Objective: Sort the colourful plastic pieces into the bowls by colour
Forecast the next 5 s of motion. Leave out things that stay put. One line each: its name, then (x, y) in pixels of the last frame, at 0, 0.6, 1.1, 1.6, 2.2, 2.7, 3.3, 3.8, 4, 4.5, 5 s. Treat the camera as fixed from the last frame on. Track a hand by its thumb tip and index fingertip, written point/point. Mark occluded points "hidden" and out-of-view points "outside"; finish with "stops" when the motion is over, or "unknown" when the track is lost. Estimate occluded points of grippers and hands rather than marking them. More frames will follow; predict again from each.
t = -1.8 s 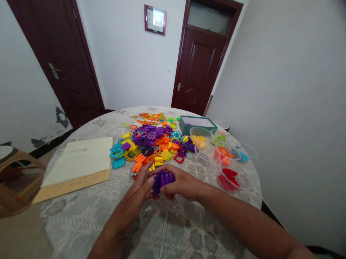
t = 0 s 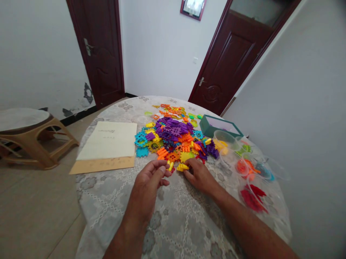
bunch of yellow pieces: (182, 168) (183, 158) (185, 175) (188, 172) (185, 171) (186, 174) (188, 175) (196, 177) (220, 151) (227, 137) (233, 134)
left hand: (166, 167)/(166, 165) (179, 165)/(176, 162) (187, 174)/(182, 164) (184, 180)/(181, 160) (185, 176)/(179, 162) (181, 179)/(183, 163) (190, 182)/(185, 172) (192, 185)/(186, 175) (175, 166)/(170, 161) (163, 165)/(159, 160) (165, 165)/(160, 160)
right hand: (185, 171)/(184, 168) (187, 163)/(186, 161) (191, 177)/(185, 173) (195, 175)/(194, 164) (190, 175)/(189, 165) (193, 175)/(190, 167) (190, 179)/(190, 168) (196, 180)/(193, 170) (218, 155)/(216, 147) (229, 140)/(228, 135) (234, 136)/(233, 129)

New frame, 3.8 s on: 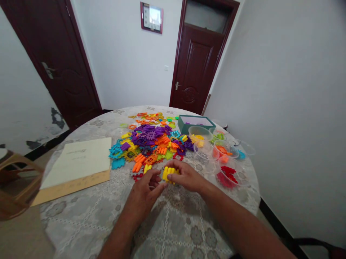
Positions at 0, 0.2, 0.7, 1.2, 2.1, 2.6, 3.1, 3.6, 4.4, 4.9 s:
bunch of yellow pieces: (169, 173) (189, 145) (199, 131) (203, 127) hidden hidden hidden hidden hidden hidden
yellow ridged piece: (147, 169) (147, 169) (147, 169) (147, 169) (147, 169) (147, 169) (147, 169) (156, 179) (167, 164) (191, 132)
orange ridged piece: hidden hidden (138, 166) (138, 166) (138, 166) (138, 166) (138, 166) (142, 166) (150, 175) (151, 173)
left hand: (165, 181)/(161, 174) (145, 168)/(142, 165) (133, 170)/(131, 167) (135, 170)/(132, 166) (137, 168)/(134, 166) (132, 169)/(129, 166) (132, 164)/(131, 161) (142, 169)/(141, 165) (147, 180)/(152, 170) (146, 180)/(152, 173)
right hand: (169, 176)/(166, 168) (188, 148)/(186, 141) (201, 133)/(200, 129) (204, 129)/(203, 123) (230, 179)/(222, 171) (219, 184)/(215, 173) (159, 174)/(149, 170) (159, 182)/(156, 179) (164, 168)/(163, 161) (191, 136)/(190, 129)

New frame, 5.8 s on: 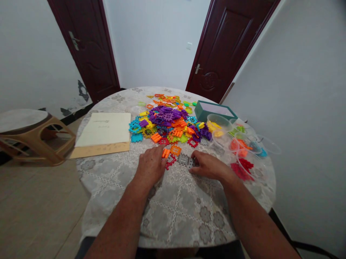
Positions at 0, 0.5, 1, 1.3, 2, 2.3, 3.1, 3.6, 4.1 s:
orange ridged piece: (166, 153) (166, 153) (166, 153) (166, 153) (166, 153) (166, 153) (173, 154) (175, 157) (242, 132)
grey lattice pieces: (192, 163) (189, 154) (188, 156) (186, 158) (185, 162) (206, 140) hidden hidden hidden
left hand: (164, 159)/(166, 148) (166, 163)/(166, 148) (167, 164)/(167, 150) (167, 164)/(167, 150) (174, 168)/(169, 149) (171, 166)/(170, 149) (168, 165)/(170, 150) (169, 165)/(172, 152) (167, 161)/(168, 149)
right hand: (193, 171)/(193, 161) (185, 159)/(184, 152) (184, 160)/(186, 157) (183, 164)/(182, 158) (180, 169)/(183, 162) (201, 143)/(201, 139) (210, 142)/(205, 135) (176, 163)/(173, 152) (242, 137)/(241, 127)

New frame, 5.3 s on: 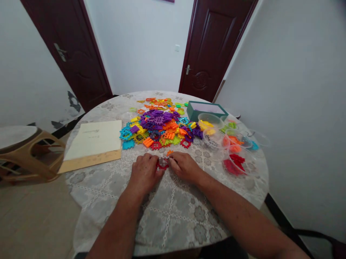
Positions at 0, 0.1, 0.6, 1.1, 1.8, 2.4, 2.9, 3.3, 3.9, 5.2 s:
grey lattice piece: (164, 161) (167, 157) (209, 134) hidden hidden hidden hidden hidden hidden hidden
orange square frame piece: (170, 153) (170, 153) (170, 153) (172, 155) (177, 151) (175, 155) (169, 159) (174, 153) (238, 139) hidden
red square frame pieces: (163, 165) (163, 165) (163, 165) (163, 165) (163, 165) (163, 162) (162, 164) (162, 164) (163, 163) (168, 160)
left hand: (161, 169)/(158, 163) (161, 169)/(158, 162) (158, 168)/(160, 160) (157, 166)/(158, 165) (150, 170)/(150, 167) (160, 168)/(161, 155) (161, 169)/(162, 162) (162, 169)/(162, 161) (166, 168)/(165, 160) (167, 164)/(167, 161)
right hand: (170, 161)/(167, 163) (173, 157)/(170, 158) (213, 134)/(210, 131) (174, 161)/(174, 159) (180, 146)/(179, 152) (178, 151)/(177, 155) (173, 154)/(172, 158) (179, 148)/(180, 155) (249, 128)/(245, 127) (171, 162)/(166, 156)

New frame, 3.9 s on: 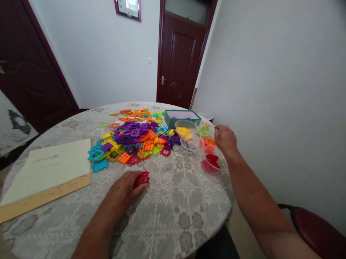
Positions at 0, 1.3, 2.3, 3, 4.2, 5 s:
red square frame pieces: (142, 179) (147, 174) (148, 179) (208, 149) (210, 163) hidden
bunch of mixed colour pieces: hidden hidden hidden (146, 148) (146, 148) (141, 165)
left hand: (146, 183)/(145, 175) (146, 179)/(147, 176) (141, 179)/(143, 178) (142, 180)/(142, 177) (138, 180)/(141, 177) (139, 185)/(132, 167)
right hand: (216, 130)/(214, 129) (150, 176)/(145, 171) (149, 181)/(147, 177) (205, 146)/(203, 142) (151, 156)/(153, 145) (145, 165)/(145, 155)

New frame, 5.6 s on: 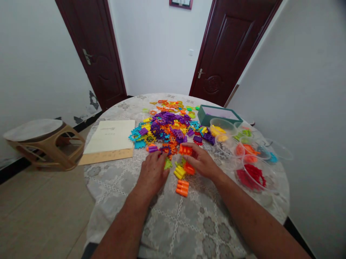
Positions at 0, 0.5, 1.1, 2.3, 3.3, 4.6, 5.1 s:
orange ridged piece: (185, 150) (194, 155) (199, 157) (199, 156) (169, 158) stops
orange ridged piece: (182, 188) (182, 188) (182, 188) (182, 188) (182, 188) (184, 190) (189, 181)
orange ridged piece: (189, 169) (189, 169) (189, 169) (189, 169) (194, 175) (169, 162) (172, 162)
bunch of mixed colour pieces: (174, 167) (178, 164) (184, 160) stops
left hand: (167, 170)/(168, 155) (183, 191)/(186, 168) (172, 171)/(178, 165) (178, 174)/(175, 157) (172, 160)/(168, 152) (175, 162)/(169, 149) (173, 167)/(170, 149)
right hand: (185, 158)/(181, 147) (194, 161)/(191, 147) (199, 164)/(193, 151) (199, 162)/(196, 148) (200, 181)/(193, 171) (187, 188)/(188, 181) (191, 176)/(188, 180)

